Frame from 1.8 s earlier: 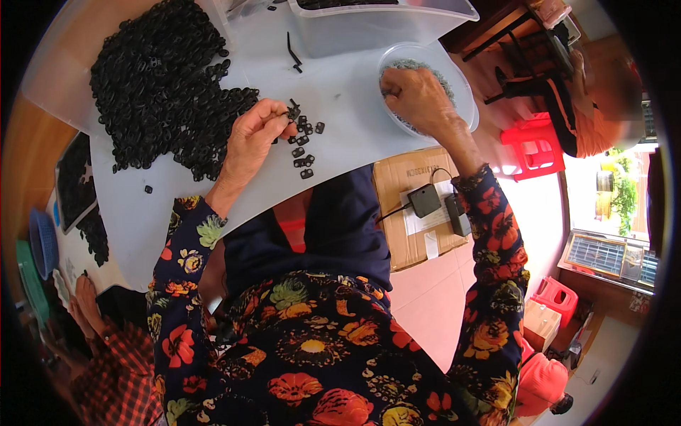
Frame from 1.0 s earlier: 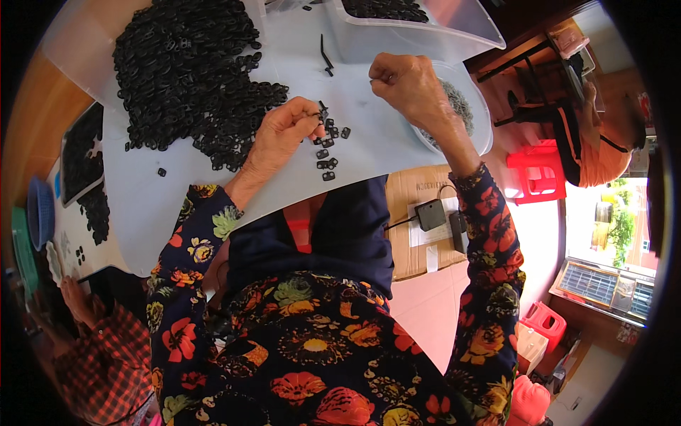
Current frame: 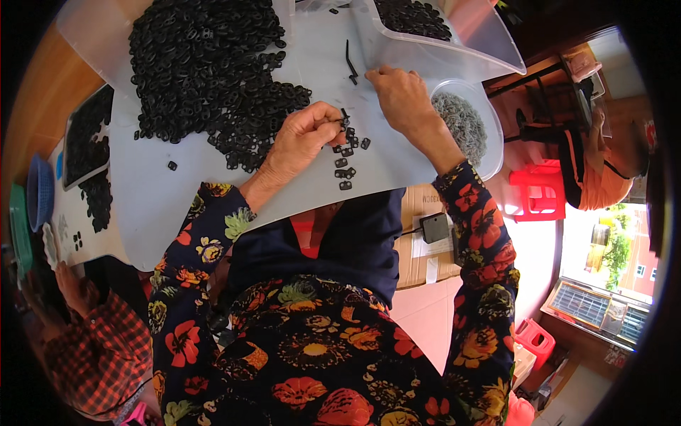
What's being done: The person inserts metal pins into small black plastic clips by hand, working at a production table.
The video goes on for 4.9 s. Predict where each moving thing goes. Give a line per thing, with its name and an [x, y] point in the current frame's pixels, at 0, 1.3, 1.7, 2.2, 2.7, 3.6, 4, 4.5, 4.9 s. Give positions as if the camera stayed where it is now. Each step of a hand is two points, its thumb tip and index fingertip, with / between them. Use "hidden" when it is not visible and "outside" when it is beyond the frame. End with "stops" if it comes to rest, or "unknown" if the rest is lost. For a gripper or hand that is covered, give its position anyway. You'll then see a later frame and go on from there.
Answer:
small black plastic clip plate: [340, 120] [340, 120] [341, 118] [343, 128] [345, 128] [348, 128] stops
left hand: [336, 126]/[340, 126] [338, 125]/[342, 126] [337, 122]/[342, 124] [341, 134]/[343, 132] [339, 135]/[344, 133] [341, 138]/[347, 134] [342, 139]/[346, 135] [338, 135]/[343, 132] [344, 138]/[345, 137]
right hand: [387, 86]/[374, 78] [390, 83]/[389, 78] [369, 128]/[365, 125] [356, 131]/[358, 121] [358, 134]/[359, 120] [357, 129]/[357, 122] [356, 130]/[358, 129] [361, 122]/[357, 118] [357, 129]/[356, 131]

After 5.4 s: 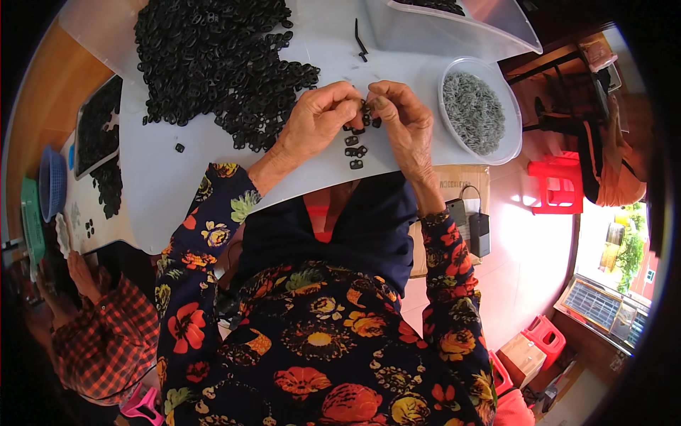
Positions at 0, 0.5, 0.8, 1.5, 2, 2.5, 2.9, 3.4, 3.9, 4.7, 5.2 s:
small black plastic clip plate: [365, 105] [363, 107] [373, 104] [381, 102] [378, 105] [377, 108] [375, 101] [381, 97] [371, 99] [372, 100] [381, 98]
black oval plastic clip frame: hidden hidden hidden hidden [311, 80] [332, 83] [354, 86] [362, 94] [365, 88] [370, 88] [382, 88]
left hand: [356, 104]/[360, 109] [356, 109]/[357, 116] [356, 94]/[359, 101] [292, 63]/[299, 58] [304, 85]/[313, 75] [329, 64]/[328, 70] [348, 73]/[362, 87] [358, 97]/[363, 95] [360, 91]/[364, 91] [367, 86]/[366, 82] [378, 86]/[380, 80]
right hand: [376, 98]/[372, 93] [372, 103]/[369, 105] [380, 99]/[377, 100] [385, 98]/[378, 90] [381, 101]/[379, 92] [382, 104]/[379, 95] [382, 101]/[380, 91] [387, 98]/[386, 88] [377, 102]/[374, 92] [378, 103]/[379, 90] [389, 96]/[392, 86]

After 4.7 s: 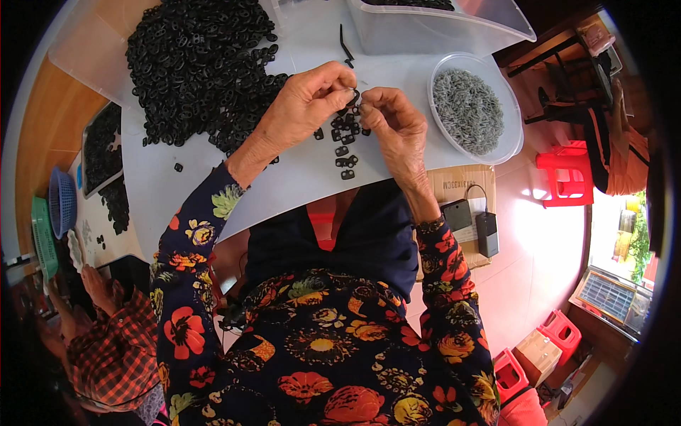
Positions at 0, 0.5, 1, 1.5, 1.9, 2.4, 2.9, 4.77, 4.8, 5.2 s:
black oval plastic clip frame: [354, 96] [368, 94] [362, 93] [359, 93] [360, 95] [356, 102] [353, 110] [356, 110] stops
left hand: [350, 94]/[350, 90] [363, 93]/[364, 86] [357, 90]/[356, 104] [351, 89]/[352, 101] [354, 89]/[347, 105] [350, 93]/[339, 108] [349, 101]/[339, 111] [352, 104]/[337, 112] [352, 104]/[337, 112] [352, 106]/[342, 114]
right hand: [365, 109]/[364, 96] [375, 101]/[378, 91] [371, 103]/[374, 90] [364, 108]/[369, 87] [363, 109]/[367, 87] [346, 118]/[355, 92] [338, 126]/[353, 104] [342, 123]/[356, 109] [342, 123]/[355, 108] [350, 121]/[358, 112]

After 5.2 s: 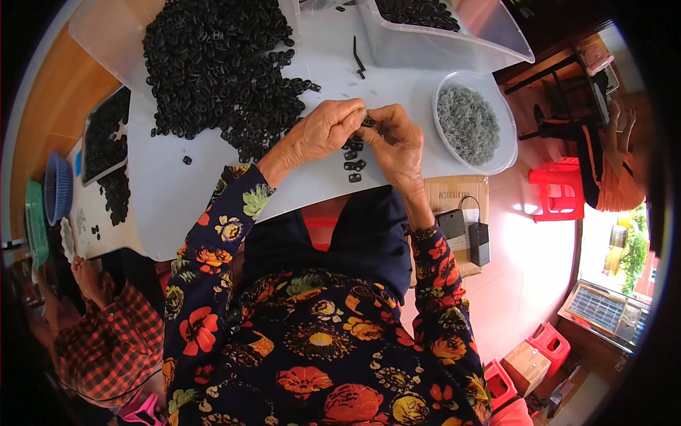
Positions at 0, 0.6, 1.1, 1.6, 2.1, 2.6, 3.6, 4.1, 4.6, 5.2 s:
small black plastic clip plate: [315, 87] [315, 87] [313, 84] [331, 84] [342, 111] [349, 138] [348, 129] [349, 135] stops
left hand: [365, 113]/[353, 121] [363, 143]/[357, 147] [358, 143]/[352, 144] [344, 119]/[342, 134] [337, 111]/[340, 118] [346, 144]/[345, 144] [341, 131]/[344, 137] [344, 141]/[345, 144] stops
right hand: [360, 127]/[368, 119] outside [324, 84]/[324, 75] [337, 82]/[335, 75] [355, 104]/[351, 102] [379, 95]/[379, 93] [365, 128]/[364, 125] [361, 138]/[362, 128] [360, 140]/[364, 129] [364, 132]/[364, 127]

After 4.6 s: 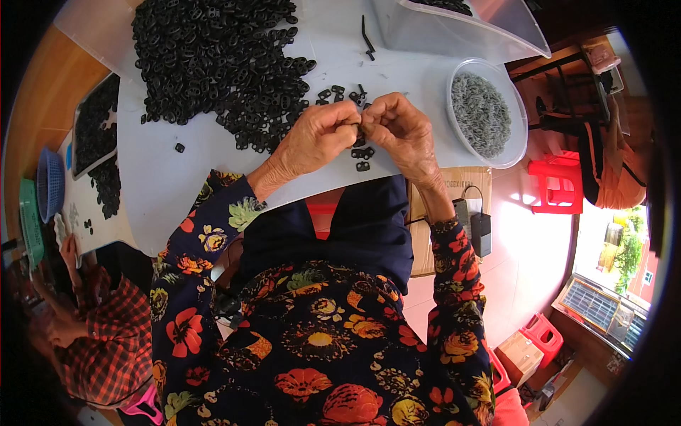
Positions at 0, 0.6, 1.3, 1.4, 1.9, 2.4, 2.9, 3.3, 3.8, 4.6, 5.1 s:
small black plastic clip plate: [356, 124] [361, 121] [363, 122] [361, 119] [363, 118] [370, 116] stops
black oval plastic clip frame: hidden hidden hidden hidden hidden hidden [319, 68] [370, 95] [367, 96] [370, 102] [374, 105]
left hand: [349, 129]/[348, 130] [354, 129]/[351, 129] [358, 131]/[357, 128] [355, 127]/[355, 125] [357, 125]/[360, 126] [334, 76]/[330, 73] [317, 71]/[313, 65] [365, 89]/[366, 94] [357, 94]/[363, 106] [362, 101]/[358, 107] [366, 99]/[355, 116]
right hand: [367, 126]/[372, 114] [372, 118]/[372, 113] [369, 115]/[369, 119] [371, 114]/[367, 118] [370, 116]/[371, 117] [374, 117]/[374, 114] [371, 122]/[372, 118] [375, 121]/[370, 113] [378, 115]/[379, 102] [373, 120]/[378, 96] [377, 116]/[382, 97]

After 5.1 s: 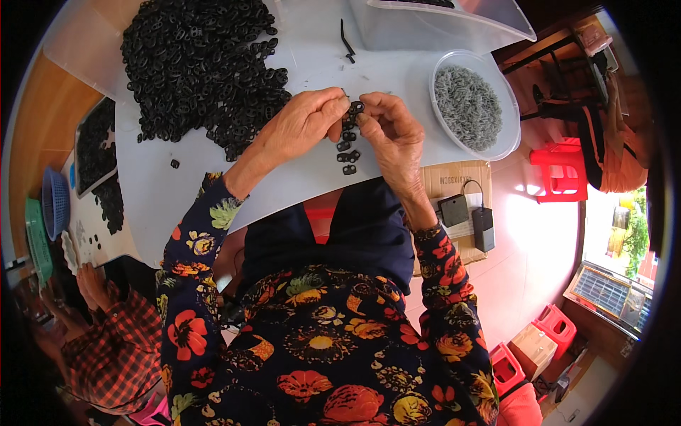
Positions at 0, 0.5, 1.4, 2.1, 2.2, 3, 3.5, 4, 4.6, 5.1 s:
black oval plastic clip frame: [356, 108] [354, 111] [355, 121] [359, 121] [360, 122] hidden hidden hidden hidden hidden
small black plastic clip plate: hidden hidden hidden hidden hidden hidden [324, 97] [320, 92] [341, 92] [338, 106]
left hand: [347, 103]/[339, 120] [346, 105]/[344, 121] [348, 115]/[338, 133] [351, 114]/[342, 131] [351, 114]/[340, 132] [352, 131]/[350, 146] [356, 138]/[350, 147] [356, 138]/[353, 147] [325, 109]/[339, 125] [328, 107]/[341, 110]
right hand: [361, 119]/[363, 99] [343, 128]/[353, 102] [346, 132]/[355, 116] [348, 129]/[355, 117] [348, 131]/[355, 117] [297, 63]/[293, 58] [329, 86]/[325, 81] [328, 93]/[321, 86] [347, 93]/[346, 80] [347, 107]/[343, 103]

